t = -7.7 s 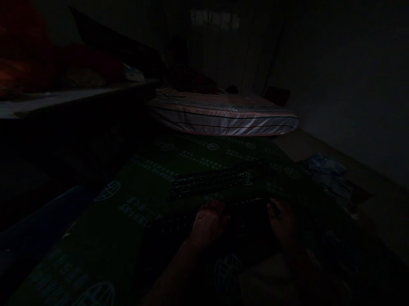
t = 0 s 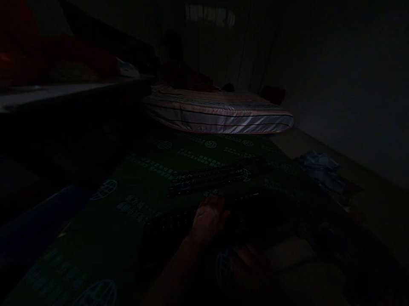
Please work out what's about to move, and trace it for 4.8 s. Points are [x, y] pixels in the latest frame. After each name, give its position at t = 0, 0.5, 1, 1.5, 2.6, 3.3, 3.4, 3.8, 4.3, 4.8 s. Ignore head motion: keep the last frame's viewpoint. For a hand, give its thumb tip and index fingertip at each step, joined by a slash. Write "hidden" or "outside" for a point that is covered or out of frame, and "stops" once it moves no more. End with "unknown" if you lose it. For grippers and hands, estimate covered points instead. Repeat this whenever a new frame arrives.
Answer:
left hand: [226, 212]/[224, 204] [228, 214]/[225, 205] [227, 213]/[219, 205] [225, 214]/[218, 205] [200, 223]/[194, 212] [205, 221]/[196, 211] [205, 221]/[195, 211] [205, 219]/[195, 212] stops
right hand: [236, 270]/[230, 258] [236, 272]/[229, 261] [247, 245]/[237, 238] [239, 224]/[238, 217] [235, 227]/[236, 217] [236, 226]/[236, 217] [236, 227]/[236, 217] [236, 224]/[235, 216] stops

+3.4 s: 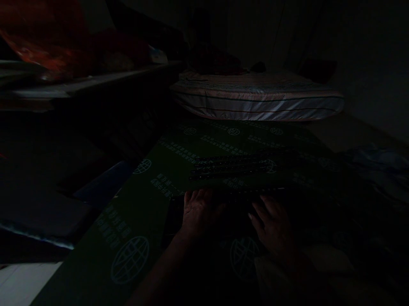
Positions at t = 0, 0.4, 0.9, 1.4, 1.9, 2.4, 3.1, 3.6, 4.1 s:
right hand: [253, 215]/[254, 206] [253, 213]/[253, 205] [253, 212]/[253, 204] [252, 212]/[252, 203] [252, 211]/[253, 203] [251, 209]/[253, 202] [253, 208]/[254, 203] [254, 208]/[254, 206] [253, 224]/[255, 223]

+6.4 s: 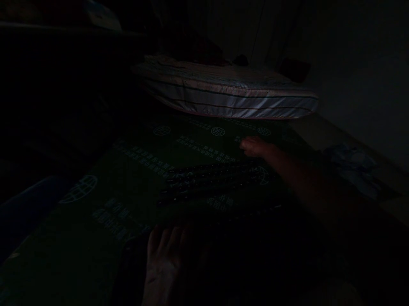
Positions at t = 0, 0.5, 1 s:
right hand: [248, 152]/[244, 153] [261, 183]/[254, 179] [285, 254]/[271, 237]

